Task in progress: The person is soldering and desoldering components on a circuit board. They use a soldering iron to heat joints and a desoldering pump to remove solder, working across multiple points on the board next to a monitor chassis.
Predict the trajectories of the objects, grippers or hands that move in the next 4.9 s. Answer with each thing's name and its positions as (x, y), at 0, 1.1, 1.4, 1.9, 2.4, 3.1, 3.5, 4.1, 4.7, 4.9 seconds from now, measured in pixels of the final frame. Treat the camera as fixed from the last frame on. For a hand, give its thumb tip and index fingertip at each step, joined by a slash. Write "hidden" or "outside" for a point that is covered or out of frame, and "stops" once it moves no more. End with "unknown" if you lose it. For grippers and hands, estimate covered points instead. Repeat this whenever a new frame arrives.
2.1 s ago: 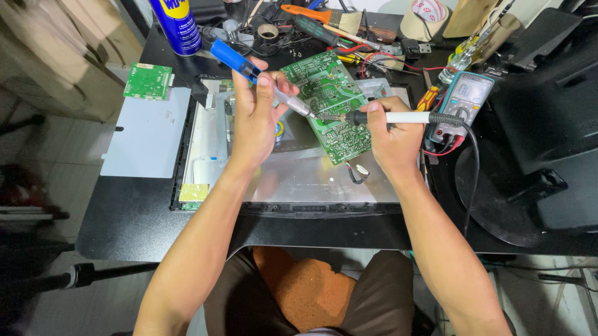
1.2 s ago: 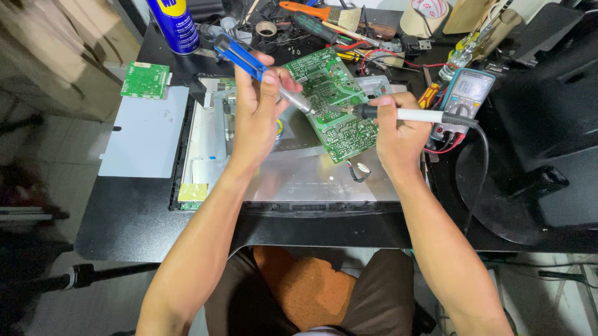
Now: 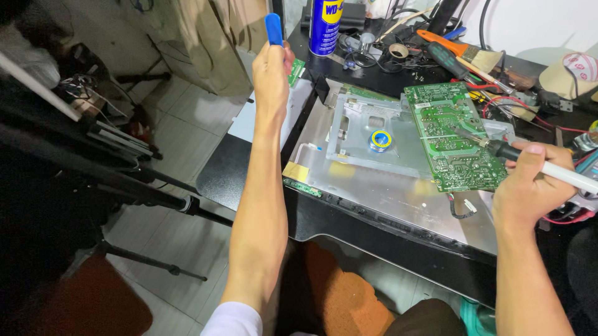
blue and silver desoldering pump: (278, 51) (388, 90) (391, 88) (401, 94) (404, 95) (408, 97) (416, 99) (381, 68) (277, 58) (276, 56)
white-handled soldering iron: (540, 165) (516, 171) (518, 170) (521, 170) (522, 170) (522, 169) (521, 169) (544, 173) stops
left hand: (277, 46)/(289, 56) (383, 77)/(391, 72) (387, 79)/(393, 71) (402, 89)/(406, 80) (406, 91)/(409, 83) (412, 96)/(414, 86) (421, 100)/(423, 88) (379, 60)/(389, 49) (275, 45)/(287, 60) (272, 46)/(286, 59)
right hand: (536, 154)/(524, 160) (507, 152)/(495, 158) (509, 151)/(497, 157) (510, 150)/(497, 157) (512, 150)/(498, 156) (512, 149)/(498, 157) (512, 151)/(498, 157) (540, 151)/(522, 156) (534, 150)/(519, 156) (535, 150)/(521, 157)

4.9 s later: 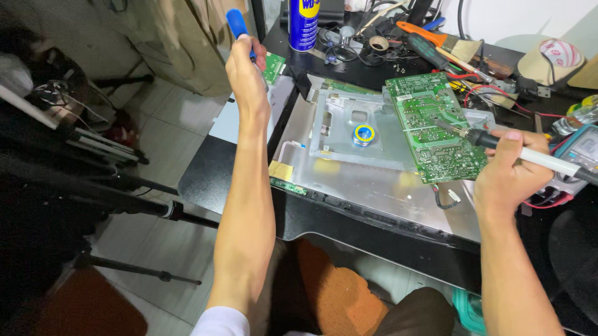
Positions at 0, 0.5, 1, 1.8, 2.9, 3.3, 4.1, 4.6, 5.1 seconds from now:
blue and silver desoldering pump: (249, 50) (360, 114) (364, 111) (364, 109) (376, 90) (358, 89) (387, 105) (414, 126) (410, 124)
white-handled soldering iron: (521, 152) (514, 151) (504, 152) (508, 154) (510, 148) (512, 149) (521, 142) (483, 136) (522, 129)
blue and yellow solder spool: (364, 135) (364, 135) (364, 135) (364, 135) (364, 135) (364, 135) (399, 95) (434, 114) (436, 112)
left hand: (244, 41)/(259, 54) (384, 116)/(372, 104) (407, 147)/(377, 104) (407, 147)/(376, 107) (402, 95)/(385, 81) (378, 102)/(361, 80) (418, 110)/(415, 82) (448, 134)/(448, 102) (441, 135)/(451, 101)
right hand: (513, 133)/(500, 141) (505, 133)/(500, 131) (493, 134)/(481, 142) (497, 135)/(478, 144) (501, 131)/(489, 136) (502, 131)/(491, 135) (502, 131)/(510, 116) (449, 133)/(470, 119) (480, 121)/(508, 114)

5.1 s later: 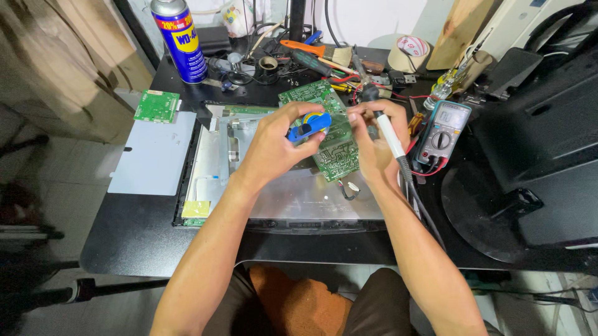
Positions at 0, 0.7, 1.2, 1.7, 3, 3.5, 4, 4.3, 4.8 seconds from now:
blue and silver desoldering pump: (293, 135) (258, 117) (267, 124) (269, 122) (271, 122) (270, 122) (273, 123) (270, 111) (269, 93)
white-handled soldering iron: (381, 118) (392, 111) (382, 125) (377, 130) (374, 132) (373, 131) (372, 132) (380, 127) (377, 127)
blue and yellow solder spool: (314, 119) (274, 107) (278, 112) (276, 111) (278, 112) (278, 111) (281, 112) (279, 109) (282, 95)
left hand: (321, 138)/(318, 109) (280, 119)/(273, 93) (284, 125)/(281, 100) (281, 125)/(278, 98) (283, 125)/(282, 98) (283, 124)/(282, 97) (285, 126)/(283, 99) (281, 121)/(282, 94) (283, 111)/(285, 87)
right hand: (352, 118)/(368, 108) (380, 107)/(381, 91) (370, 122)/(373, 117) (365, 130)/(367, 123) (363, 133)/(364, 125) (362, 133)/(363, 125) (362, 132)/(363, 125) (368, 127)/(369, 121) (365, 128)/(365, 122)

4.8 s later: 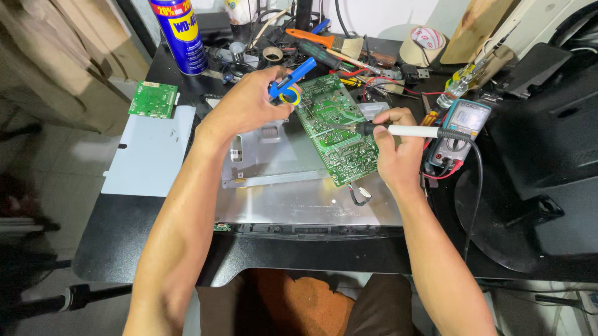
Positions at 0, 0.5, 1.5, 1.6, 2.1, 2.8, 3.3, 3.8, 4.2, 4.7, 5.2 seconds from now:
blue and silver desoldering pump: (275, 91) (271, 93) (273, 95) (270, 99) (265, 124) (253, 77) (259, 84) (267, 89) (270, 89) (273, 90) (277, 89)
blue and yellow solder spool: (290, 94) (288, 97) (290, 99) (286, 105) (275, 144) (274, 148) (274, 148) (274, 148) hidden hidden hidden
left hand: (290, 110)/(292, 84) (288, 111)/(293, 89) (290, 116)/(287, 87) (287, 121)/(286, 90) (277, 152)/(275, 118) (234, 56)/(255, 53) (238, 62)/(258, 63) (241, 66)/(263, 72) (266, 71)/(267, 73) (272, 73)/(271, 73) (275, 73)/(275, 73)

